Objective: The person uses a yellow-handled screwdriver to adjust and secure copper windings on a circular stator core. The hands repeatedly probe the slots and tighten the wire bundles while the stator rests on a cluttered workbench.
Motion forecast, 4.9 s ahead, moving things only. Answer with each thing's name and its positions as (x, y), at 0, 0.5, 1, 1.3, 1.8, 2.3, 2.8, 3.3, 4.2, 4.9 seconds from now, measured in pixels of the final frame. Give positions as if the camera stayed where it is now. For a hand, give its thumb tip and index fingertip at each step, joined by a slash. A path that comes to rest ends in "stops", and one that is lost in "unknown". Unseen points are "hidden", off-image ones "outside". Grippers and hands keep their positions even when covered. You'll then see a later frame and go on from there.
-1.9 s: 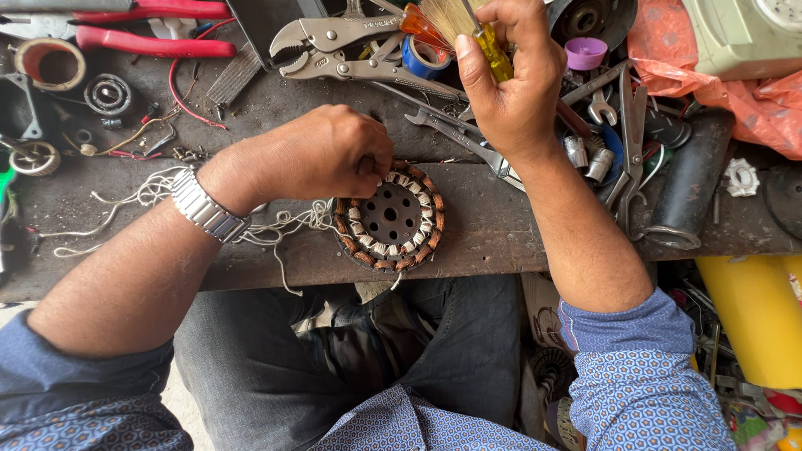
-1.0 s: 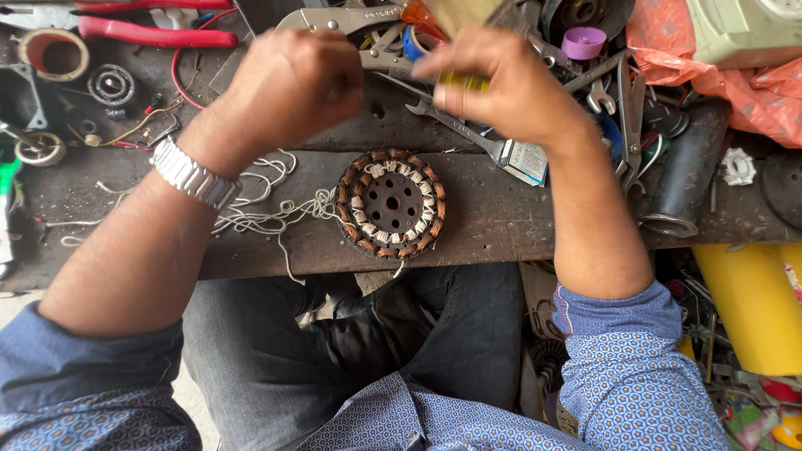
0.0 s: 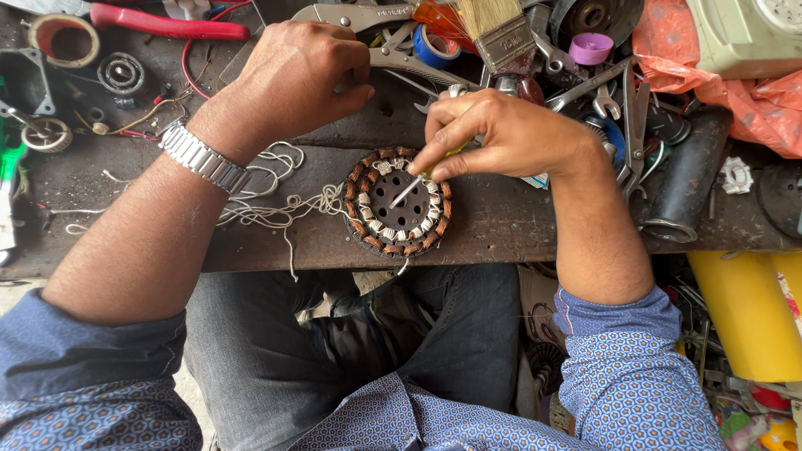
yellow-handled screwdriver: (429, 170) (434, 150) (436, 141) (435, 136) (446, 99) (433, 121) (433, 155) (432, 153) (440, 171) (440, 174)
left hand: (366, 92)/(352, 82) (365, 95)/(351, 86) (362, 95)/(352, 87) (357, 91)/(351, 89) (387, 156)/(376, 127) (384, 174)/(372, 151) (381, 173)/(369, 153) (382, 174)/(369, 151) (380, 175)/(375, 146) (381, 176)/(375, 146)
right hand: (437, 183)/(412, 166) (432, 166)/(414, 150) (431, 157)/(416, 141) (431, 151)/(416, 134) (435, 112)/(446, 95) (431, 126)/(428, 107) (436, 162)/(441, 158) (432, 162)/(437, 160) (451, 182)/(456, 162) (446, 186)/(454, 164)

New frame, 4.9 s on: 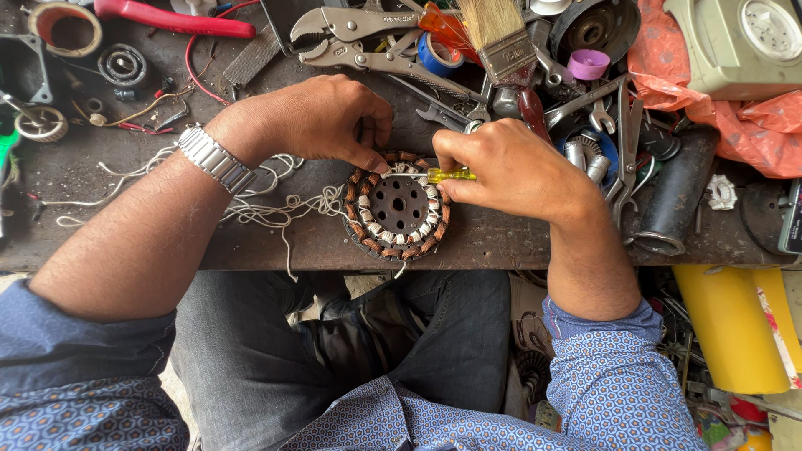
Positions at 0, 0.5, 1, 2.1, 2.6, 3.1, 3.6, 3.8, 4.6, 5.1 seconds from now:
yellow-handled screwdriver: (439, 175) (440, 173) (441, 179) (438, 186) (424, 194) (426, 190) (464, 99) (459, 95) (461, 81) (450, 89)
left hand: (380, 175)/(375, 146) (380, 174)/(374, 147) (379, 174)/(374, 146) (378, 175)/(373, 148) (376, 176)/(373, 147) (379, 172)/(383, 155) (373, 174)/(380, 161) (383, 168)/(385, 156) (392, 171)/(389, 160) (393, 170)/(391, 157)
right hand: (444, 187)/(453, 166) (445, 187)/(454, 165) (443, 193)/(452, 171) (432, 197)/(441, 174) (408, 209)/(412, 189) (417, 193)/(424, 178) (447, 82)/(470, 91) (444, 77)/(463, 85) (449, 69)/(468, 76) (438, 83)/(456, 87)

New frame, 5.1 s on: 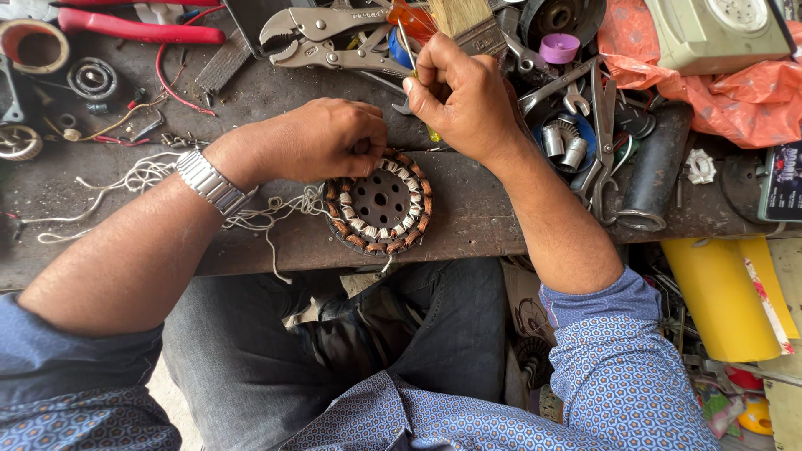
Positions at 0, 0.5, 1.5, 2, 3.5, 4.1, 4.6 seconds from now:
yellow-handled screwdriver: (420, 85) (421, 82) (419, 87) (419, 86) (416, 72) (423, 182) (424, 179)
left hand: (370, 170)/(368, 157) (366, 166)/(367, 156) (370, 166)/(366, 154) (374, 173)/(373, 151) (349, 100)/(347, 90) (366, 150)/(351, 125) (369, 153)/(352, 124)
right hand: (407, 80)/(425, 83) (407, 78)/(425, 82) (406, 84)/(424, 86) (405, 84)/(423, 86) (402, 87)/(398, 58) (403, 178)/(401, 165) (410, 179)/(405, 168)

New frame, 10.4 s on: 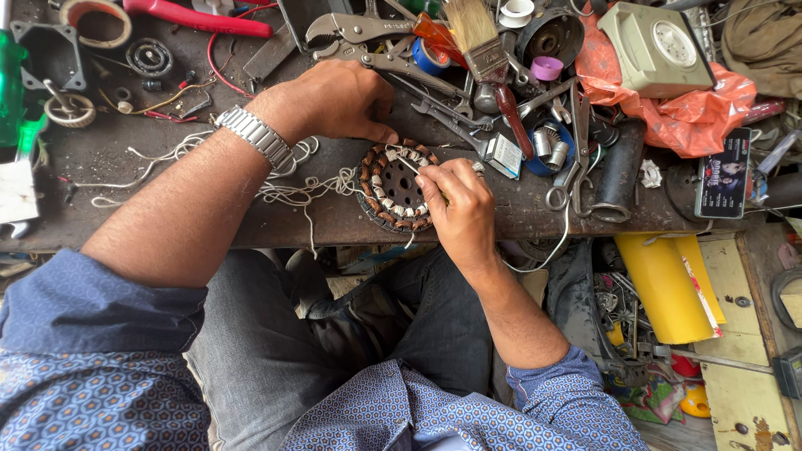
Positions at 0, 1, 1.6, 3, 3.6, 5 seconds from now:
yellow-handled screwdriver: (430, 183) (441, 177) (461, 33) (456, 59) (452, 62) (451, 67)
left hand: (390, 144)/(375, 118) (390, 143)/(374, 116) (376, 147)/(385, 139) (380, 155)/(392, 154) (387, 161)/(381, 145) (393, 147)/(390, 142)
right hand: (420, 178)/(424, 171) (418, 167)/(425, 168) (447, 22)/(447, 27) (434, 46)/(440, 54) (429, 53)/(438, 58) (425, 58)/(432, 58)

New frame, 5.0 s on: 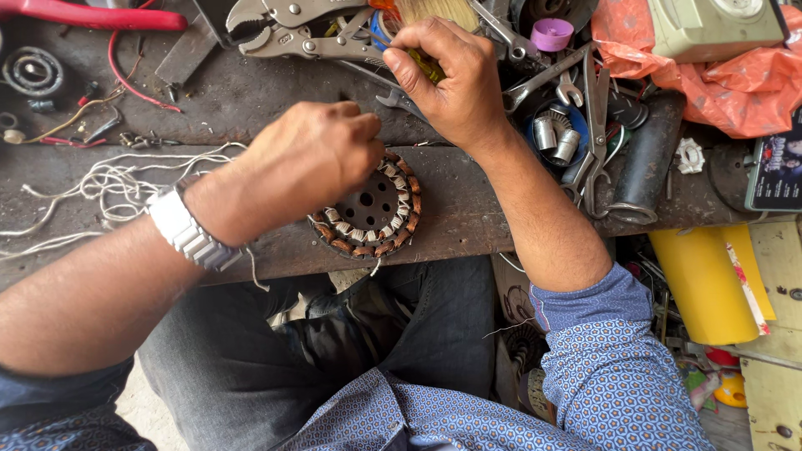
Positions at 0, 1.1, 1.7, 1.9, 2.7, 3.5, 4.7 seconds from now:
left hand: (356, 164)/(352, 159) (356, 165)/(352, 149) (364, 161)/(366, 146) (366, 171)/(377, 143) (356, 169)/(353, 155) (353, 160)/(350, 143) (356, 166)/(349, 149)

